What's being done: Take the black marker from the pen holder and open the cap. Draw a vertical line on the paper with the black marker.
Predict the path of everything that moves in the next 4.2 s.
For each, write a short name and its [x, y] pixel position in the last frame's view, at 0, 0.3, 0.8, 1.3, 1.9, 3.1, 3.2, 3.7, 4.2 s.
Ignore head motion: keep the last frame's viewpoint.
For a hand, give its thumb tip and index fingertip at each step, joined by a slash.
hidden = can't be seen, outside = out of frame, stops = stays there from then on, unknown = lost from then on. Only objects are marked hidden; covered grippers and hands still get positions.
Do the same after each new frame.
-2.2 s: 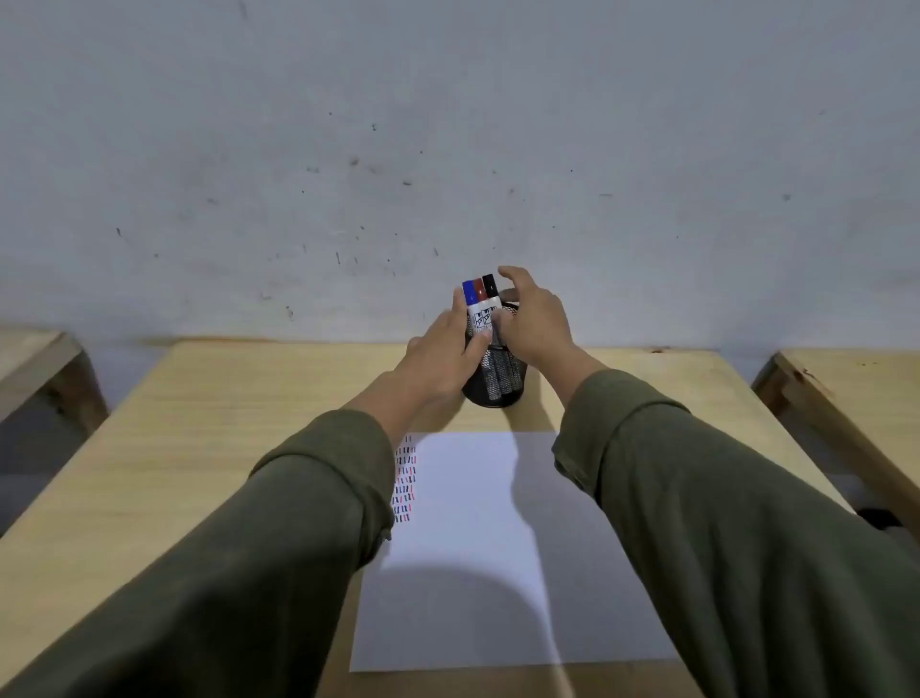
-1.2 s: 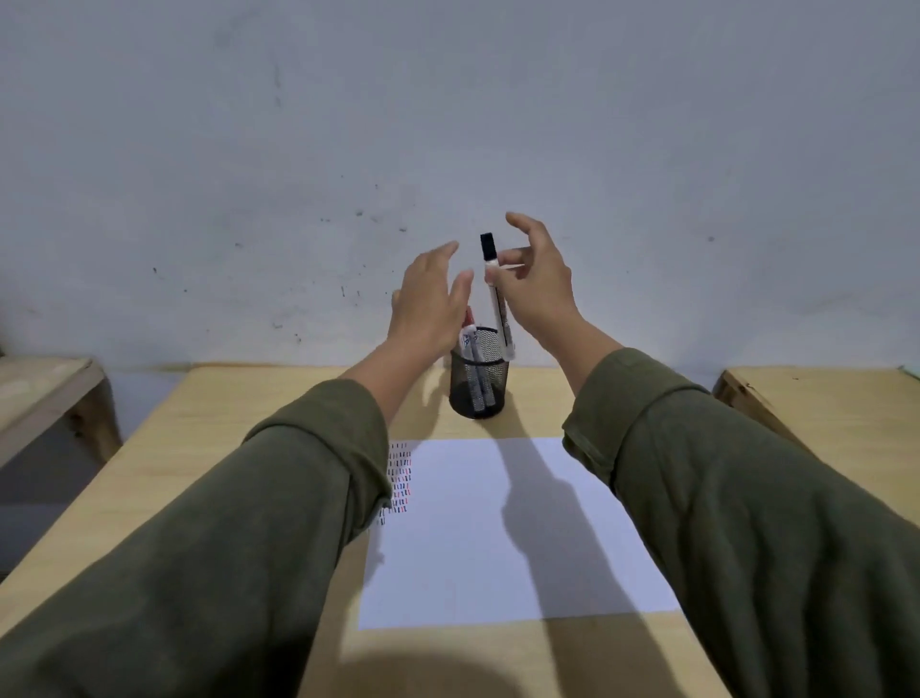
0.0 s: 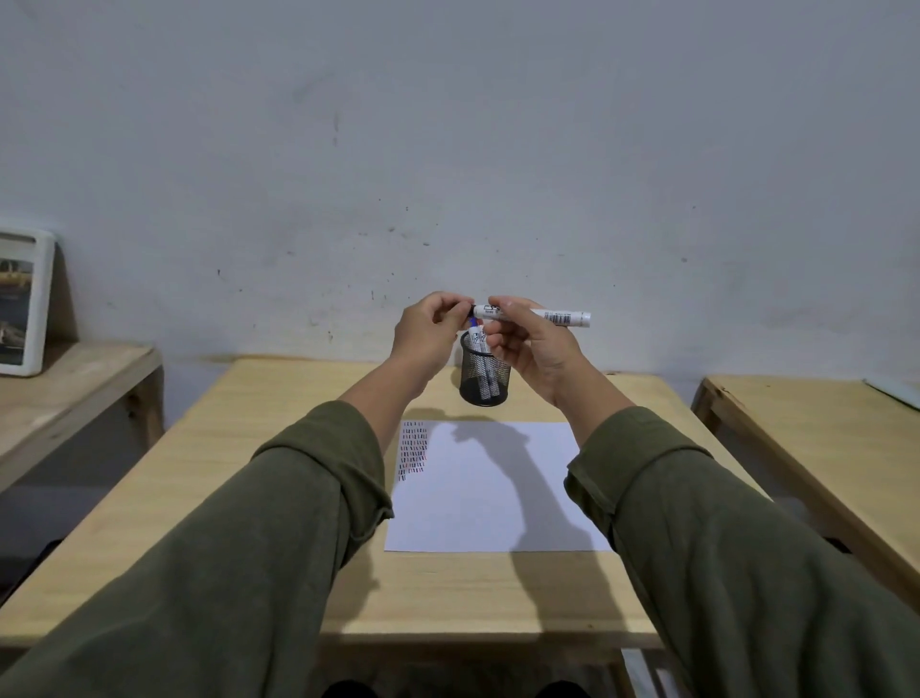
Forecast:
black marker: [526, 315] [524, 315] [504, 363] [475, 396] [471, 416] [458, 455] [458, 455] [465, 451] [467, 413]
black marker cap: [469, 309] [463, 315] [397, 363] [361, 420] [362, 438] [362, 438] [362, 438] [362, 438] [367, 432]
left hand: [464, 305]/[474, 304] [455, 292]/[467, 321] [388, 347]/[389, 364] [364, 425]/[371, 419] [380, 444]/[352, 412] [401, 488]/[389, 468] [402, 488]/[389, 468] [398, 485]/[382, 465] [364, 434]/[374, 421]
right hand: [499, 304]/[490, 304] [498, 307]/[487, 309] [476, 354]/[465, 356] [449, 392]/[439, 393] [443, 414]/[435, 411] [427, 462]/[426, 463] [426, 463]/[426, 465] [433, 455]/[437, 461] [434, 416]/[438, 420]

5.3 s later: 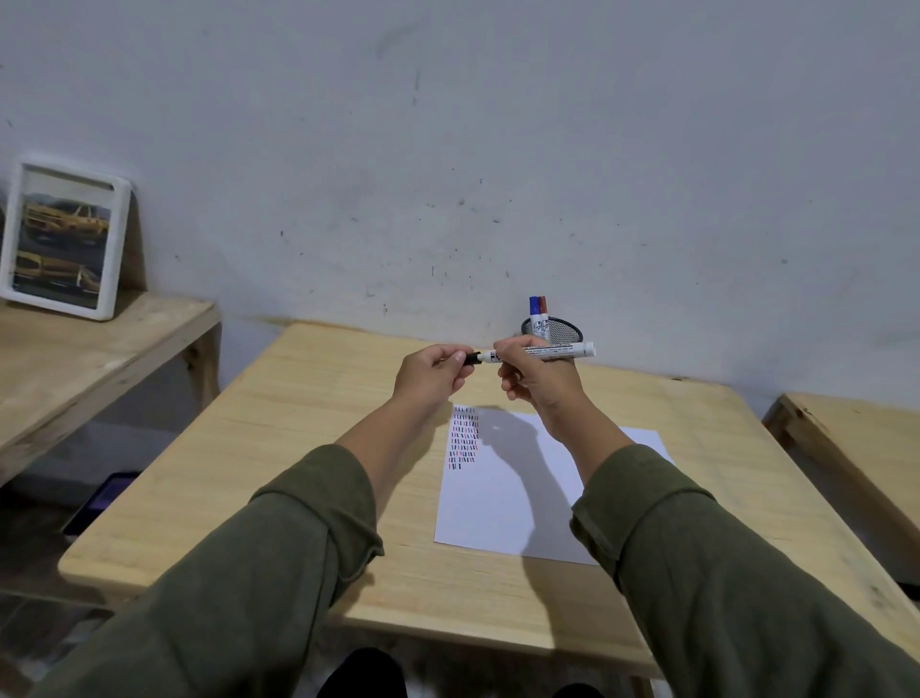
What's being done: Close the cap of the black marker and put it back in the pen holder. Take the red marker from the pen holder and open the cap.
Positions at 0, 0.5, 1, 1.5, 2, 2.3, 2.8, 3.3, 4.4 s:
black marker: [532, 353] [540, 351] [544, 352] [561, 366] [596, 279] [580, 274] [564, 316] [555, 348] [555, 348]
black marker cap: [470, 358] [477, 359] [480, 350] [518, 323] [598, 247] [577, 248] [558, 297] [547, 300] [547, 300]
red marker: [545, 327] [545, 327] [545, 327] [545, 327] [545, 327] [545, 327] [545, 327] [550, 337] [577, 335]
left hand: [457, 356]/[470, 352] [465, 348]/[478, 355] [469, 345]/[482, 345] [509, 312]/[520, 305] [540, 321]/[519, 302] [543, 326]/[522, 307] [540, 326]/[531, 316] [541, 326]/[532, 317] [558, 269]/[565, 262]
right hand: [496, 350]/[500, 354] [498, 346]/[504, 355] [515, 343]/[506, 342] [540, 357]/[533, 346] [582, 294]/[594, 227] [565, 288]/[574, 235] [554, 330]/[551, 291] [550, 320]/[545, 295] [555, 295]/[584, 238]

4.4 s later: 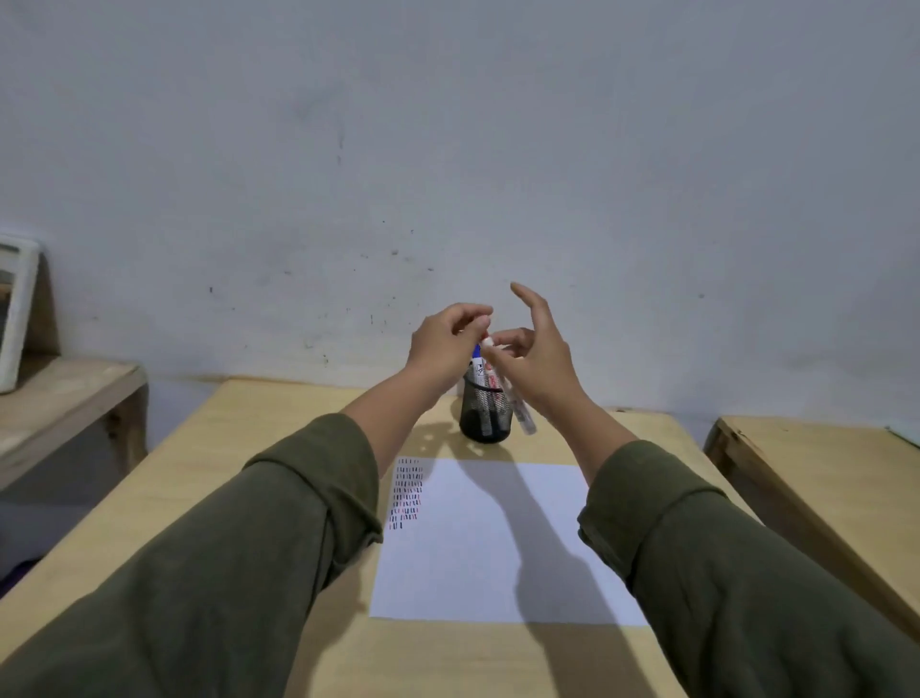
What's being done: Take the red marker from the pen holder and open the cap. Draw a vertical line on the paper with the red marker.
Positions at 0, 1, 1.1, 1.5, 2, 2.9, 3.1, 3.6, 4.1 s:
red marker: [505, 383] [507, 370] [506, 370] [502, 373] [501, 371] [471, 394] [470, 403] [466, 417] [465, 422]
red marker cap: hidden [449, 358] [449, 363] [445, 370] [444, 373] [414, 387] [412, 399] [390, 425] [371, 448]
left hand: [484, 318]/[492, 310] [442, 345]/[450, 354] [440, 352]/[452, 354] [440, 355]/[453, 373] [438, 349]/[451, 375] [391, 380]/[417, 377] [399, 370]/[425, 386] [362, 422]/[369, 424] [366, 449]/[358, 412]
right hand: [483, 344]/[507, 287] [488, 353]/[478, 351] [490, 355]/[480, 355] [486, 359]/[477, 361] [487, 357]/[478, 362] [460, 380]/[451, 383] [462, 389]/[453, 389] [464, 406]/[456, 408] [464, 413]/[456, 414]

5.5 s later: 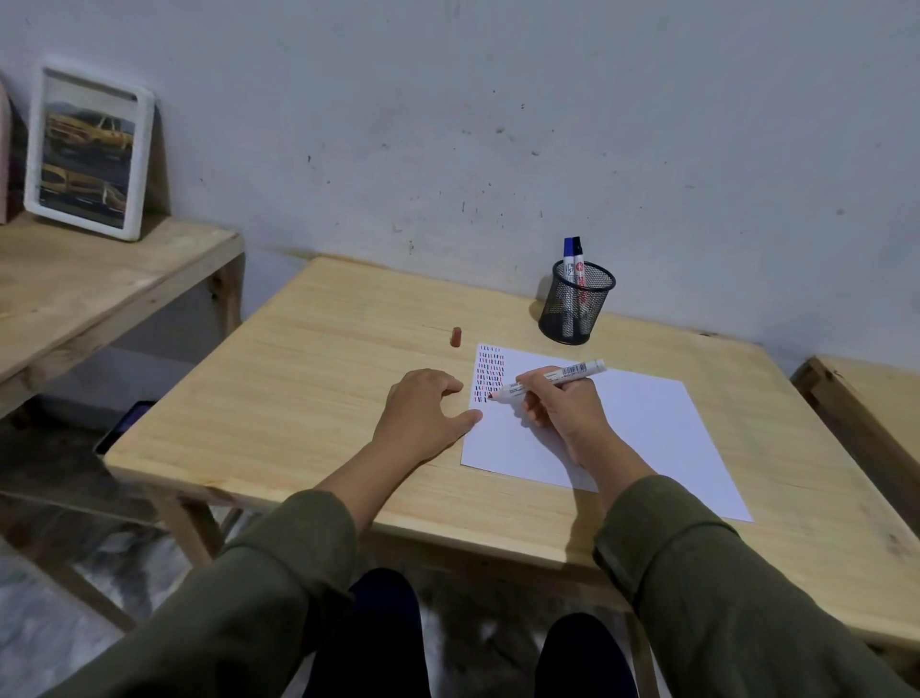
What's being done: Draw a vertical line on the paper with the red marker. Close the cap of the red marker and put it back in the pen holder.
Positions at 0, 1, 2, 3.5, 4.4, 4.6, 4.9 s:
red marker: [549, 380] [562, 361] [582, 294] [580, 296] [600, 230] [587, 251] [577, 267]
red marker cap: [456, 337] [456, 337] [500, 293] [544, 249] [611, 187] [590, 210] [584, 226]
left hand: [478, 408]/[460, 382] [459, 351]/[446, 326] [491, 287]/[501, 284] [543, 247]/[545, 237] [571, 273]/[549, 257] [569, 277]/[559, 267] [568, 281]/[554, 267]
right hand: [524, 379]/[517, 385] [532, 355]/[528, 361] [553, 289]/[550, 281] [592, 291]/[590, 290] [596, 234]/[613, 167] [584, 252]/[587, 196] [578, 261]/[580, 216]

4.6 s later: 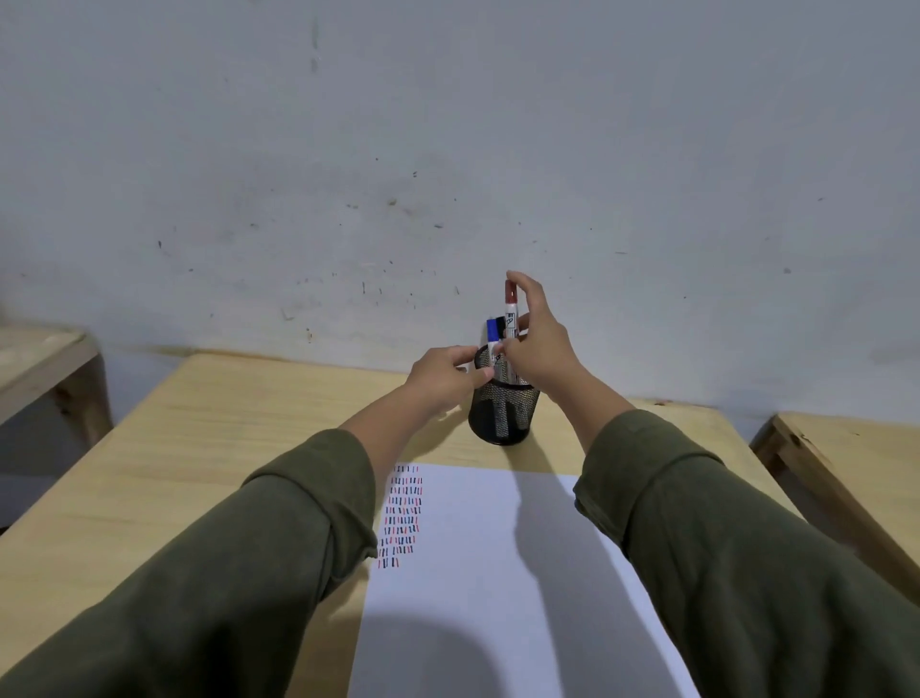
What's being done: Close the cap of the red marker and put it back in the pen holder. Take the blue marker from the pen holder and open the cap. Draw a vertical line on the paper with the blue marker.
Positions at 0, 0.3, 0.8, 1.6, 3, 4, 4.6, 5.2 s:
red marker: [512, 340] [503, 357] [495, 374] stops
red marker cap: [510, 291] [506, 308] [498, 329] stops
blue marker: [497, 377] [502, 376] [509, 374] [514, 365] [576, 438] [514, 474] [486, 534] [473, 543]
blue marker cap: [492, 330] [500, 329] [514, 327] [516, 321] [471, 408] [358, 454] [355, 518] [353, 527]
left hand: [494, 371]/[484, 353] [494, 375]/[479, 352] [494, 374]/[482, 355] [491, 364]/[474, 350] [456, 388]/[471, 379] [341, 435]/[353, 464] [363, 528]/[353, 522] [380, 571]/[338, 505]
right hand: [509, 342]/[505, 274] [503, 351]/[500, 296] [500, 347]/[507, 302] [508, 342]/[526, 301] [536, 392]/[517, 405] [476, 449]/[461, 438] [441, 513]/[439, 512] [438, 535]/[431, 542]

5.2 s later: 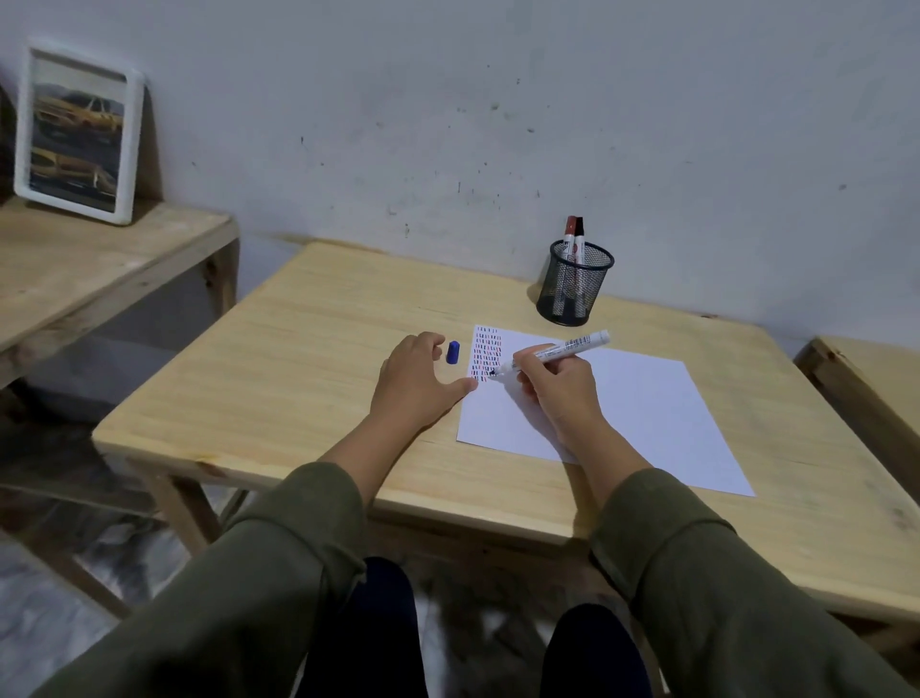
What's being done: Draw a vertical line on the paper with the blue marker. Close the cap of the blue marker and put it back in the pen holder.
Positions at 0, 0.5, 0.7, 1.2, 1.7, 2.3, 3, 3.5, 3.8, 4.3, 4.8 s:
blue marker: [551, 354] [545, 356] [544, 356] [552, 354] [575, 337] [609, 298] [600, 297] [555, 291] [556, 322] [612, 229] [602, 209]
blue marker cap: [453, 351] [453, 351] [453, 351] [453, 351] [468, 334] [523, 295] [535, 301] [499, 272] [534, 264] [626, 176] [622, 166]
left hand: [475, 378]/[441, 336] [474, 378]/[440, 334] [475, 378]/[440, 334] [474, 378]/[446, 338] [455, 327]/[472, 320] [512, 295]/[519, 292] [527, 296]/[532, 298] [489, 266]/[489, 256] [534, 258]/[531, 247] [568, 271]/[539, 227] [577, 252]/[551, 230]
right hand: [521, 355]/[515, 360] [517, 357]/[510, 366] [516, 357]/[509, 365] [521, 358]/[513, 364] [538, 330]/[532, 334] [572, 288]/[564, 291] [560, 294]/[552, 296] [574, 285]/[564, 282] [544, 304]/[540, 290] [595, 219]/[633, 146] [595, 202]/[622, 148]

